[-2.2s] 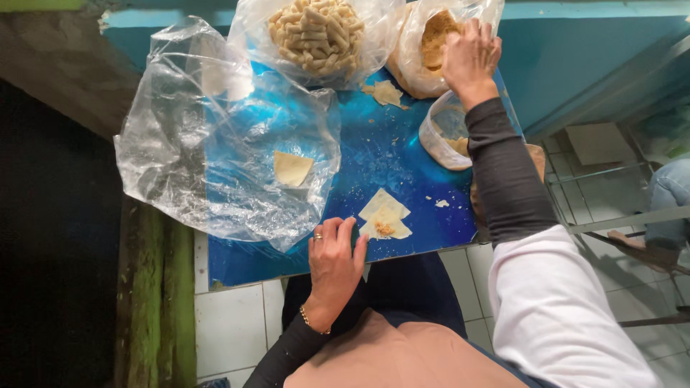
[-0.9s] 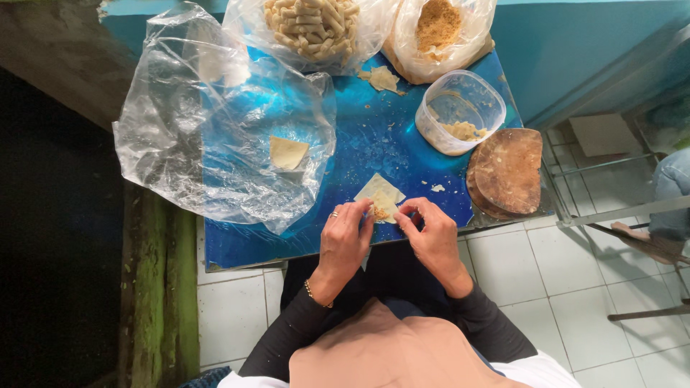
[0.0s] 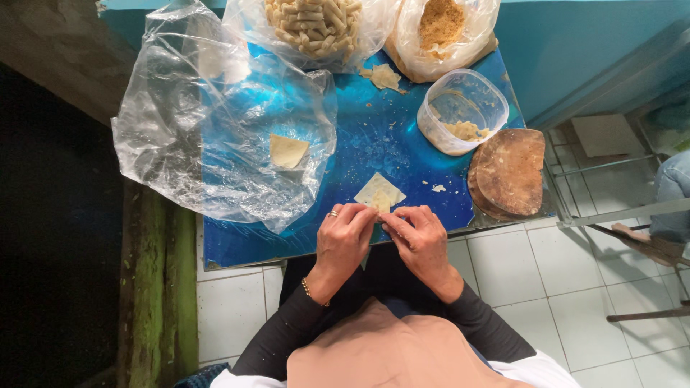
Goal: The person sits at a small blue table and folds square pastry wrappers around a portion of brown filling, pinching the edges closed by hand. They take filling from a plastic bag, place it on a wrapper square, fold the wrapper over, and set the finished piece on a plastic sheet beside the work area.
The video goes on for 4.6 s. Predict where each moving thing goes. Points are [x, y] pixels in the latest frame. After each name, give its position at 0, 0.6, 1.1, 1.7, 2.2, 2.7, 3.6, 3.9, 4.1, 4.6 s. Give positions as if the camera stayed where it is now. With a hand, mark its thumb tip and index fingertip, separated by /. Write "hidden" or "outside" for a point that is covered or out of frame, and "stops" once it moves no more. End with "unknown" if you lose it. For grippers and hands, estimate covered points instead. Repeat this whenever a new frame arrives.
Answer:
left hand: [374, 220]/[375, 212] [369, 221]/[373, 219] [371, 217]/[368, 214] [373, 233]/[373, 229] [369, 228]/[368, 214] [369, 228]/[366, 225] [372, 234]/[371, 228] [367, 226]/[367, 223] stops
right hand: [386, 227]/[384, 214] [387, 222]/[386, 216] [384, 219]/[381, 211] [382, 225]/[388, 219] [379, 232]/[379, 228] stops

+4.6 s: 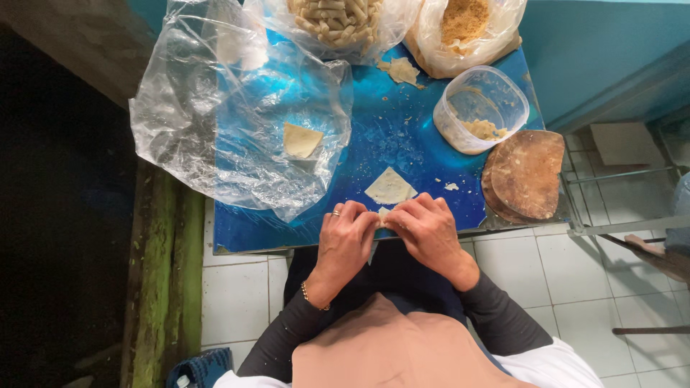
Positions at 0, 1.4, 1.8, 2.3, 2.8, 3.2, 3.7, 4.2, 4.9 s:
pastry wrapper: [383, 217] [390, 211] [391, 205] [380, 133] [420, 143] hidden hidden hidden hidden
left hand: [375, 224]/[375, 220] [379, 216]/[377, 212] [384, 211]/[379, 208] [362, 142]/[369, 126] [381, 205]/[387, 192] [387, 211]/[381, 211] [372, 214]/[378, 201] [365, 211]/[378, 193] [366, 207]/[375, 191]
right hand: [391, 226]/[389, 221] [390, 222]/[394, 206] [389, 218]/[388, 200] [374, 121]/[363, 111] [413, 139]/[406, 125] [407, 46]/[419, 53] [466, 157]/[475, 139] [457, 152]/[460, 143] [461, 152]/[476, 135]

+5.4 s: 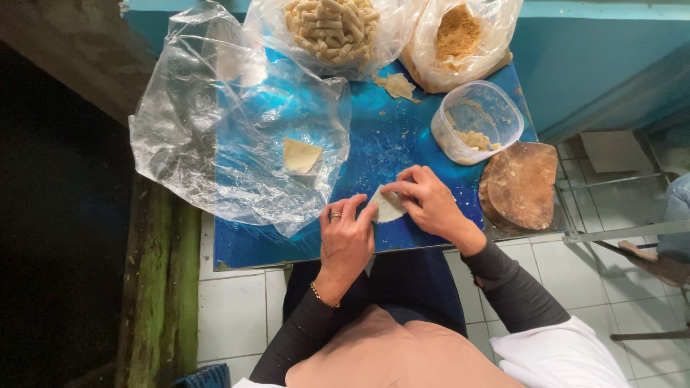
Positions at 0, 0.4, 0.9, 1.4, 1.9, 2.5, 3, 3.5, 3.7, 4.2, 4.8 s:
small plastic spoon: hidden hidden hidden hidden hidden [452, 65] [453, 60] [454, 57] [463, 54] [403, 185] [393, 203]
right hand: [400, 200]/[381, 189] [470, 159]/[469, 148] [476, 157]/[475, 157] [423, 196]/[400, 179] [413, 205]/[385, 188] [463, 71]/[463, 62] [452, 64]/[462, 55] [479, 51]/[472, 52] [493, 52]/[490, 52] [427, 179]/[423, 173] [426, 206]/[410, 190]

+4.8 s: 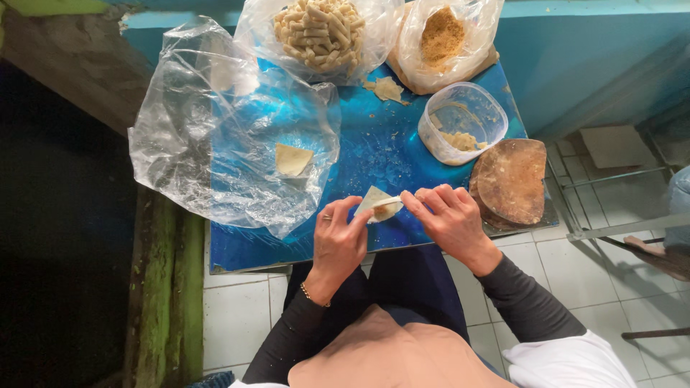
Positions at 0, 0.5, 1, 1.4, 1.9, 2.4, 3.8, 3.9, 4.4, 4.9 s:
small plastic spoon: [386, 204] [462, 48] [432, 61] stops
left hand: [360, 225]/[369, 209] [361, 223]/[355, 213] [362, 216]/[358, 213] [364, 214]/[360, 210] [375, 221]/[374, 214] [370, 206]/[369, 204] [375, 209]/[375, 202] [373, 206]/[376, 201] [373, 197]/[375, 193] [379, 195]/[374, 181]
right hand: [420, 206]/[403, 191] [484, 58]/[485, 49] [403, 204]/[410, 198] [396, 202]/[400, 195] [387, 226]/[384, 206] [379, 207]/[382, 203] [385, 203]/[387, 199] [388, 201]/[386, 196] [385, 205]/[382, 185] [361, 20]/[357, 9]

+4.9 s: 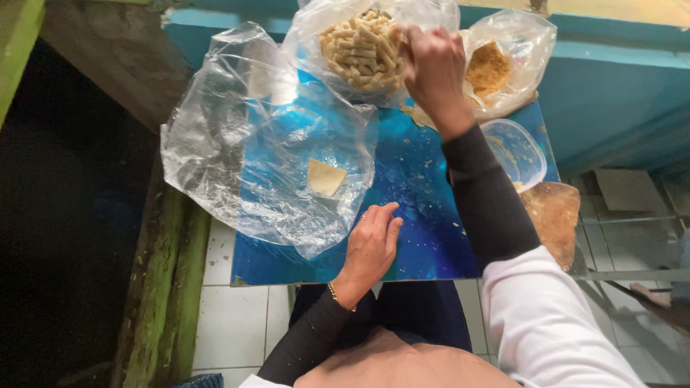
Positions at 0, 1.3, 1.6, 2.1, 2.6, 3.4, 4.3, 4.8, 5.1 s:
pastry wrapper: [325, 177] [382, 216] [387, 238] [358, 239] [382, 234] [391, 250] [394, 263] [406, 250] [403, 254]
pastry wrapper: hidden hidden [404, 206] [401, 223] [409, 224] stops
left hand: [398, 219]/[395, 204] [373, 215]/[375, 205] [375, 233]/[376, 229] [339, 236]/[344, 233] [383, 244]/[385, 242] [392, 259]/[390, 256] [393, 265]/[389, 265] [401, 259]/[394, 255] [399, 255]/[402, 257]
right hand: [402, 42]/[400, 31] [404, 217]/[398, 205] [417, 199]/[414, 195] [427, 231]/[408, 229] [388, 258]/[399, 239] [400, 256]/[395, 249] [403, 260]/[397, 258] [402, 264]/[408, 253] [404, 272]/[412, 260]

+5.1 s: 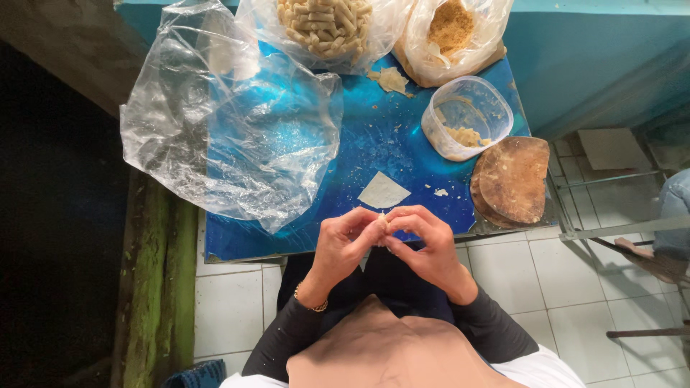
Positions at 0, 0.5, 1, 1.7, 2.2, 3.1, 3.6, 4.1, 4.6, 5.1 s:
pastry wrapper: [382, 221] [386, 231] [354, 216] [365, 213] [394, 213] [387, 211] stops
pastry wrapper: hidden hidden [416, 189] [387, 153] [384, 153] [383, 155] [396, 167] [380, 233] [390, 231] [389, 233]
left hand: [379, 224]/[383, 226] [379, 226]/[382, 222] [326, 224]/[331, 221] [349, 224]/[352, 222] [374, 225]/[371, 214] [363, 206]/[367, 198] [355, 201]/[361, 192] [370, 223]/[373, 218] stops
right hand: [385, 239]/[391, 226] [403, 223]/[398, 215] [446, 178]/[441, 173] [406, 154]/[405, 148] [409, 215]/[408, 207] [396, 168]/[397, 158] [409, 164]/[405, 161] [388, 244]/[386, 226] [449, 161]/[451, 147] [455, 167]/[459, 152]

